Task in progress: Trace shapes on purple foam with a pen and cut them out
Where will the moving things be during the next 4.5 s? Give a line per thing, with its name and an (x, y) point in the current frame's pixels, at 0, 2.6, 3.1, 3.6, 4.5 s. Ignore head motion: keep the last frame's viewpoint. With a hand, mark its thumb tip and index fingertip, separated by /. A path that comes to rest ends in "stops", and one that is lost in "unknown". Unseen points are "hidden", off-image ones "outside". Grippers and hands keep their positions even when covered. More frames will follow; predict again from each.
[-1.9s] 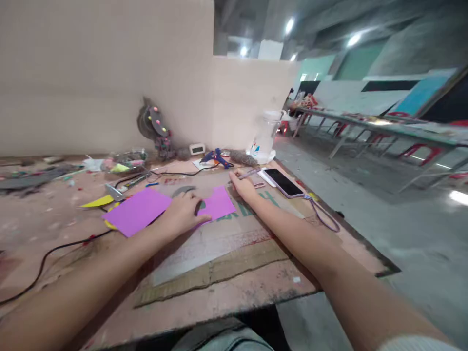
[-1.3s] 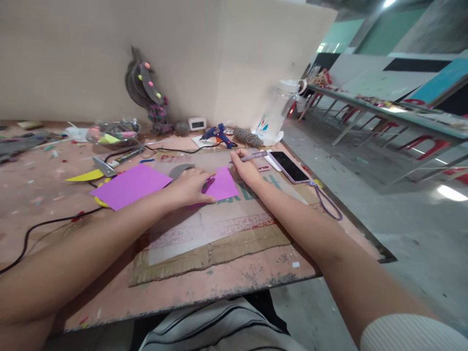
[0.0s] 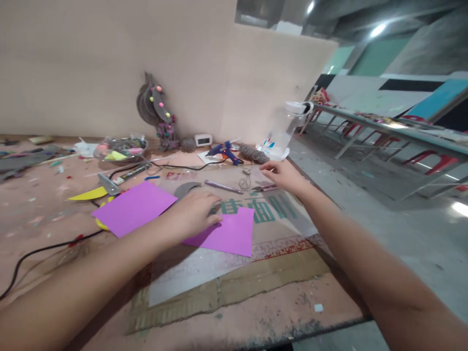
scissors with red and yellow handles: (110, 185) (235, 154) (268, 145) (270, 132) (262, 148)
notched purple foam piece: (230, 232) (217, 215) (217, 215) (217, 215) (222, 192)
large purple foam sheet: (135, 208) hidden (136, 206) (110, 198) (110, 198)
right hand: (264, 172)/(261, 172) (243, 165)/(236, 148) (267, 139)/(255, 135) (264, 136)/(258, 137) (260, 145)/(254, 140)

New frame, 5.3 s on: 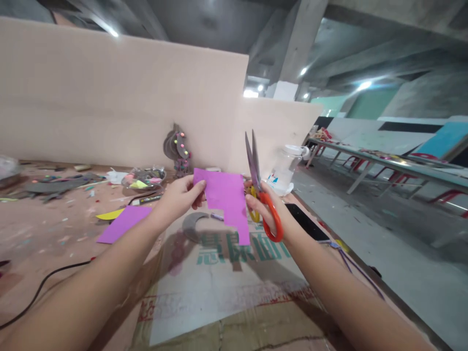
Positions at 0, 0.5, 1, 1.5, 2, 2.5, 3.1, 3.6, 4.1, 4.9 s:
scissors with red and yellow handles: (259, 192) (231, 225) (233, 220) (233, 221) (230, 221) (230, 220) (230, 224) (229, 226) (242, 212) (265, 212)
notched purple foam piece: (227, 195) (198, 160) (218, 174) (218, 176) (219, 182) (224, 190) (222, 199) (227, 202) (215, 199) (218, 212)
small purple foam square: hidden hidden hidden hidden hidden hidden hidden (208, 205) (138, 220) (138, 220)
left hand: (209, 181)/(202, 193) (174, 158)/(177, 169) (198, 168)/(198, 181) (198, 169)/(198, 181) (200, 173)/(199, 186) (208, 182)/(203, 193) (208, 191)/(205, 203) (209, 202)/(208, 208) (155, 192)/(143, 194) (221, 196)/(220, 190)
right hand: (246, 198)/(249, 188) (223, 222)/(217, 228) (229, 218)/(220, 225) (225, 218)/(224, 227) (224, 219)/(225, 230) (228, 211)/(220, 224) (224, 213)/(217, 230) (227, 211)/(221, 230) (231, 223)/(233, 218) (273, 217)/(269, 208)

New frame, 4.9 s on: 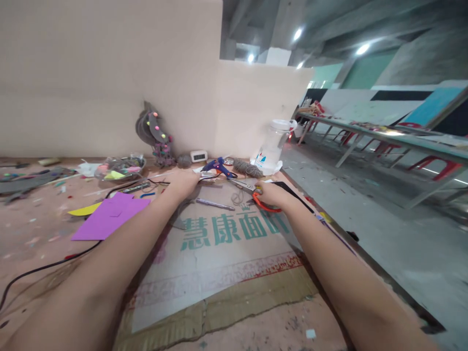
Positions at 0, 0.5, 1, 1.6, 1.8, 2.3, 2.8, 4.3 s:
lavender pen: (215, 205) (215, 205) (215, 205) (215, 205) (209, 204) (229, 215) (254, 229) (249, 217)
notched purple foam piece: (200, 196) (204, 203) (233, 215) (228, 222) (229, 226) (240, 225) (230, 228) (213, 215)
left hand: (205, 179)/(203, 173) (202, 208)/(201, 214) (198, 208)/(203, 206) (212, 248)/(213, 242) (210, 252)/(219, 239) unknown
right hand: (259, 195)/(255, 186) (240, 188)/(242, 190) (230, 211)/(241, 215) (229, 199)/(231, 198) (220, 205)/(220, 200) unknown

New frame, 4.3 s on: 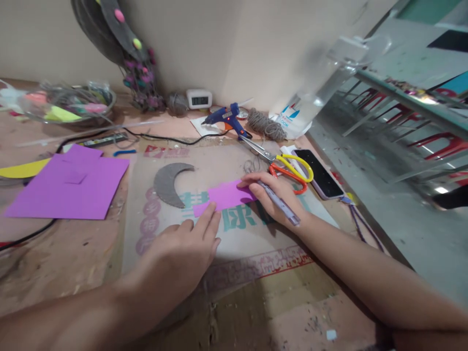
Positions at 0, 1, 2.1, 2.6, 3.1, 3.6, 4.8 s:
lavender pen: (278, 202) (268, 197) (262, 182) (252, 166) hidden hidden (245, 172)
left hand: (208, 237)/(216, 212) (210, 234)/(218, 211) (212, 232)/(214, 215) (224, 233)/(222, 212) unknown
right hand: (249, 182)/(243, 181) (246, 185)/(238, 182) (239, 180)/(237, 177) (232, 169)/(230, 174) unknown

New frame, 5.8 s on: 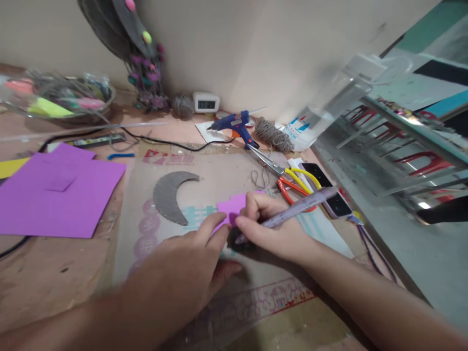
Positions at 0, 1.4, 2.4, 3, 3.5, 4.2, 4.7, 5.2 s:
lavender pen: (290, 212) (277, 220) (270, 214) stops
left hand: (227, 255)/(229, 231) (234, 248)/(236, 251) (232, 249)/(236, 251) (233, 248)/(236, 251) (234, 250)/(236, 252) (234, 249)/(237, 251) (233, 250)/(236, 254) (234, 251)/(238, 255)
right hand: (232, 216)/(254, 224) (325, 155)/(312, 207) (308, 160)/(306, 198) (310, 160)/(307, 199) (309, 161)/(307, 199) (311, 159)/(306, 199) (309, 158)/(304, 199) (310, 159)/(308, 200)

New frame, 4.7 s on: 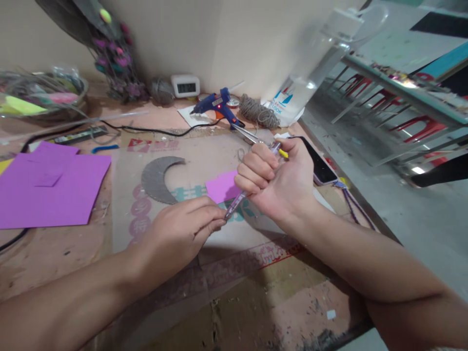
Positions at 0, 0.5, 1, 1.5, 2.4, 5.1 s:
left hand: (221, 220)/(225, 224) (222, 220)/(227, 224) (222, 221)/(227, 224) (221, 222)/(225, 225) (223, 223)/(226, 226) (220, 234)/(222, 232)

